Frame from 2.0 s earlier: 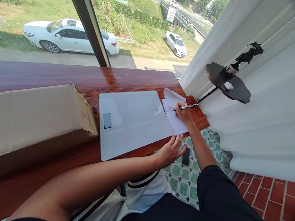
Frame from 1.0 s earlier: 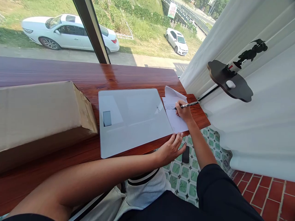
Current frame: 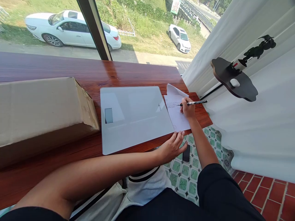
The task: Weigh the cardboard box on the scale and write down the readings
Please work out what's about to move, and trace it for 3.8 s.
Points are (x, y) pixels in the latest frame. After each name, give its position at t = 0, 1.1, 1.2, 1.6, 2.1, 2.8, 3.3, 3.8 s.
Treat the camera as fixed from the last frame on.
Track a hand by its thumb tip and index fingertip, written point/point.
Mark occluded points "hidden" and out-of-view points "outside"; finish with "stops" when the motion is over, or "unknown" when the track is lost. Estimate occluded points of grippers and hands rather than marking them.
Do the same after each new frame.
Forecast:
brown cardboard box: (47, 118) (47, 118) (47, 118) (47, 118) (47, 118) (47, 118) (0, 133) hidden
black and white pen: (193, 103) (178, 96) (176, 96) (175, 97) (174, 97) (175, 97) (175, 98) (172, 99)
left hand: (179, 150)/(186, 142) (178, 150)/(186, 143) (177, 150)/(186, 143) (175, 151)/(187, 145) (160, 158)/(171, 152) outside outside unknown
right hand: (182, 98)/(182, 105) (185, 98)/(185, 94) (184, 98)/(184, 95) (182, 98)/(181, 97) (184, 99)/(184, 97) (184, 99)/(184, 98) (184, 99)/(184, 100) (170, 100)/(171, 103)

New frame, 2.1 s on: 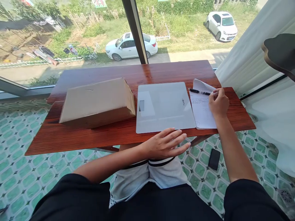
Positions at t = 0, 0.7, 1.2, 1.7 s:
left hand: (177, 147)/(188, 145) (73, 125)/(71, 118) (61, 119)/(66, 116) unknown
right hand: (213, 95)/(214, 92) (213, 94)/(214, 93) (214, 94)/(214, 95) (194, 94)/(196, 97)

